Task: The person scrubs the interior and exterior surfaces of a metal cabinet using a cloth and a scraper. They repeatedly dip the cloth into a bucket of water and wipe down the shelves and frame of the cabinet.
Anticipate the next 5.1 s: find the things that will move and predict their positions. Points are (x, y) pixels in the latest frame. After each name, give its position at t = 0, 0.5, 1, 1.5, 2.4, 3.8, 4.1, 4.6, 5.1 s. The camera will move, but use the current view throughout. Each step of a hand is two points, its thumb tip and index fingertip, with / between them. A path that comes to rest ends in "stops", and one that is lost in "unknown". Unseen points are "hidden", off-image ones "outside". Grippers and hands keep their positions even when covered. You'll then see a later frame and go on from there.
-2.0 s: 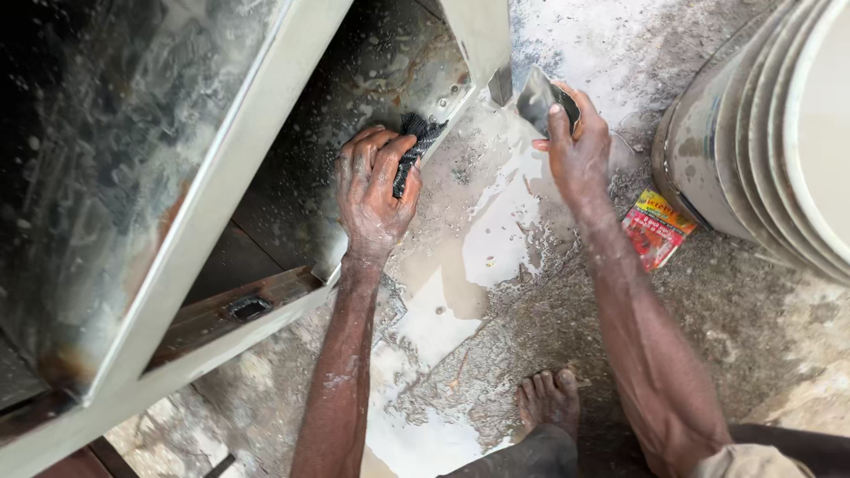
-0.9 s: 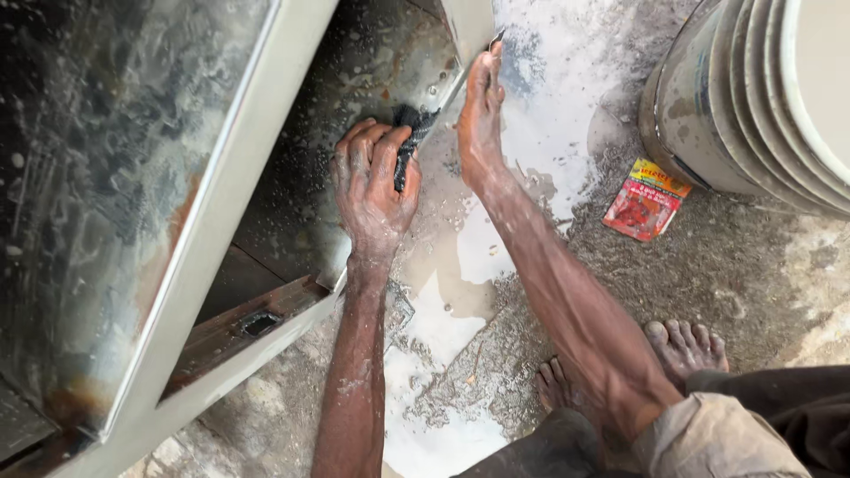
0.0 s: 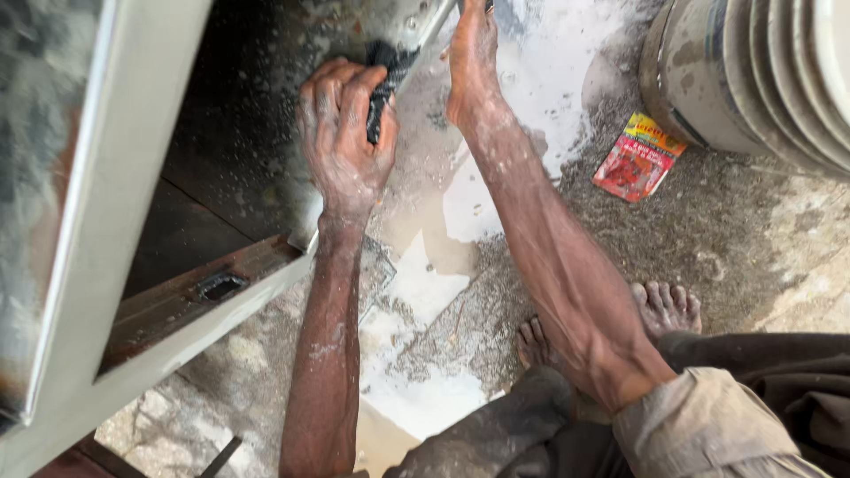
dark checked cloth: (385, 86) (384, 81) hidden hidden (513, 188) (433, 23) (419, 21) (412, 32) (409, 30)
folded black sandpaper sheet: (491, 2) (491, 19) (577, 64) (576, 73) (608, 58) hidden hidden hidden outside
left hand: (384, 103)/(378, 70) (395, 119)/(386, 72) unknown
right hand: outside outside (626, 47)/(587, 44) (626, 59)/(589, 54) (655, 91)/(655, 38) outside outside outside outside

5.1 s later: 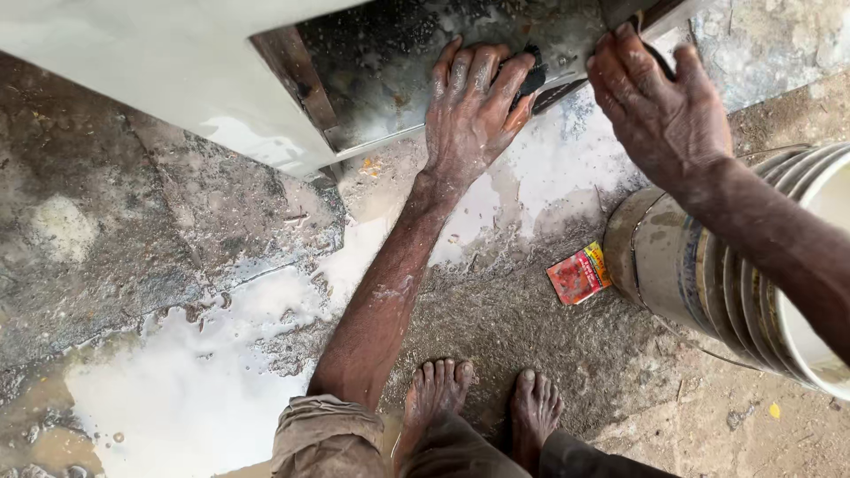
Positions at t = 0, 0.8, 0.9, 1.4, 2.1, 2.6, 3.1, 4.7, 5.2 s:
dark checked cloth: (531, 74) (532, 68) (531, 71) (530, 69) (538, 68) (534, 67) (543, 72) hidden (546, 65)
folded black sandpaper sheet: (651, 56) (668, 44) (678, 42) (752, 52) (667, 89) hidden hidden hidden hidden
left hand: (531, 93)/(529, 57) (533, 89)/(529, 52) (532, 92)/(530, 52) (531, 82)/(527, 50) (533, 85)/(530, 50) (532, 82)/(526, 45) (541, 86)/(530, 46) (549, 89)/(540, 71) (539, 79)/(536, 45)
right hand: (655, 112)/(608, 49) (663, 96)/(622, 34) (719, 69)/(649, 19) (713, 70)/(681, 21) (677, 88)/(628, 40) unknown

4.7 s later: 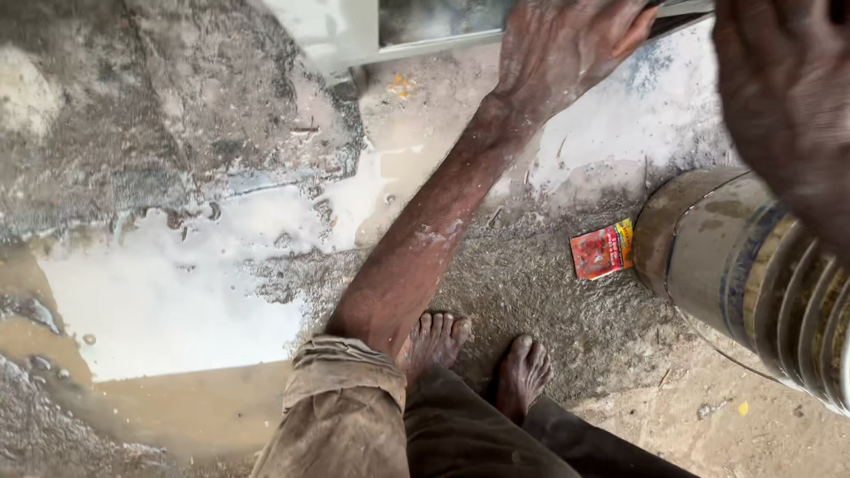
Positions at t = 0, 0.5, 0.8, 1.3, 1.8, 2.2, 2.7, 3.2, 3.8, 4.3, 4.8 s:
folded black sandpaper sheet: hidden hidden outside outside outside outside hidden hidden (771, 9) (809, 257) outside
left hand: (640, 24)/outside (640, 5)/outside (630, 9)/outside (632, 11)/outside (628, 5)/outside (623, 9)/outside (633, 8)/outside (630, 9)/outside (625, 6)/outside stops
right hand: (722, 102)/(692, 32) outside (830, 46)/outside (832, 48)/outside outside outside (802, 58)/outside (849, 27)/outside (742, 80)/(709, 5) (824, 261)/(817, 246) outside

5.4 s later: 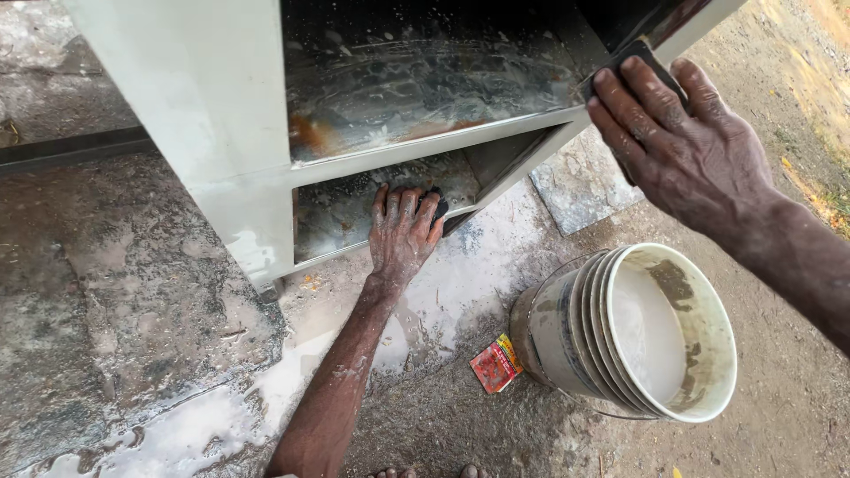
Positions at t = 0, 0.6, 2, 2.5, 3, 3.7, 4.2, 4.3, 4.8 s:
dark checked cloth: (438, 206) (442, 204) (447, 204) (446, 202) (446, 202) (431, 208) (427, 215) stops
folded black sandpaper sheet: (635, 73) (651, 141) (662, 121) (630, 140) (633, 111) (596, 126) (576, 130) (579, 132) (641, 75)
right hand: (640, 159)/(597, 96) (663, 111)/(624, 65) (631, 115)/(613, 72) (623, 102)/(615, 87) (618, 107)/(616, 100) (580, 122)/(601, 128) (577, 106)/(597, 111) (577, 109)/(596, 116) (622, 66)/(637, 67)

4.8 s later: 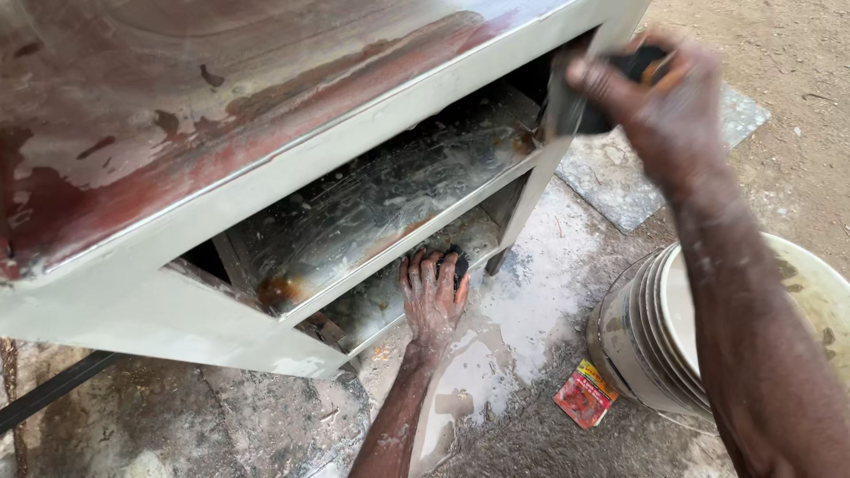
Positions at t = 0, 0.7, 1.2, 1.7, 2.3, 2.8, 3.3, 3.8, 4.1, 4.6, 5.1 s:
folded black sandpaper sheet: (592, 90) (554, 157) (584, 87) (594, 72) (581, 105) (566, 155) (594, 88) (589, 93) (572, 167) (519, 209) (504, 259)
right hand: (563, 95)/(591, 79) (539, 131)/(561, 137) (562, 102)/(584, 87) (593, 80)/(612, 61) (583, 78)/(601, 96) (558, 127)/(586, 132) (576, 97)/(601, 92) (564, 123)/(586, 131) (565, 161)/(579, 174) (510, 207)/(541, 203) (489, 250)/(510, 248)

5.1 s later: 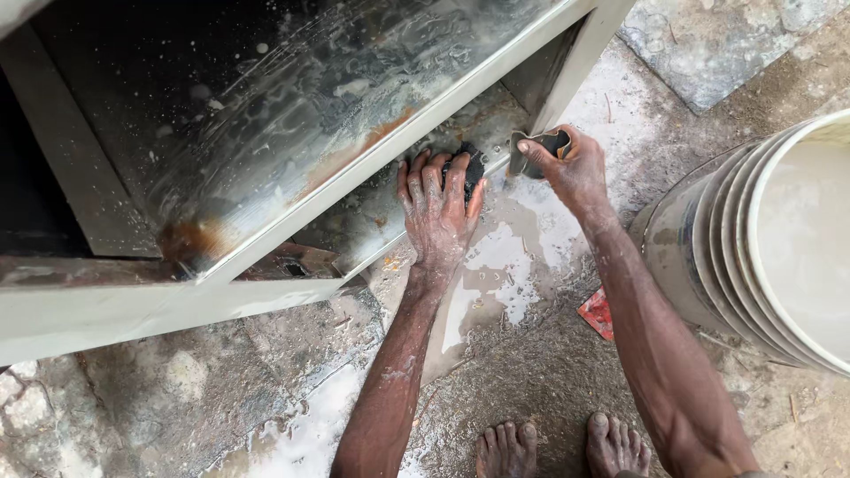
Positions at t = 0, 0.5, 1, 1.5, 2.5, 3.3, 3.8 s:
dark checked cloth: (470, 169) (468, 172) (469, 170) (468, 172) (474, 168) (467, 165) (504, 226)
folded black sandpaper sheet: (535, 151) (555, 134) (578, 98) (563, 106) (545, 141) (590, 134) (785, 240)
left hand: (482, 181)/(463, 155) (481, 183)/(462, 157) (480, 181)/(461, 156) (480, 183)/(460, 157) (484, 176)/(463, 152) (479, 180)/(464, 148) (519, 219)/(503, 190)
right hand: (517, 141)/(544, 137) (533, 121)/(563, 115) (548, 119)/(584, 110) (540, 141)/(567, 123) (525, 145)/(545, 131) (592, 135)/(625, 121) (776, 250)/(773, 241)

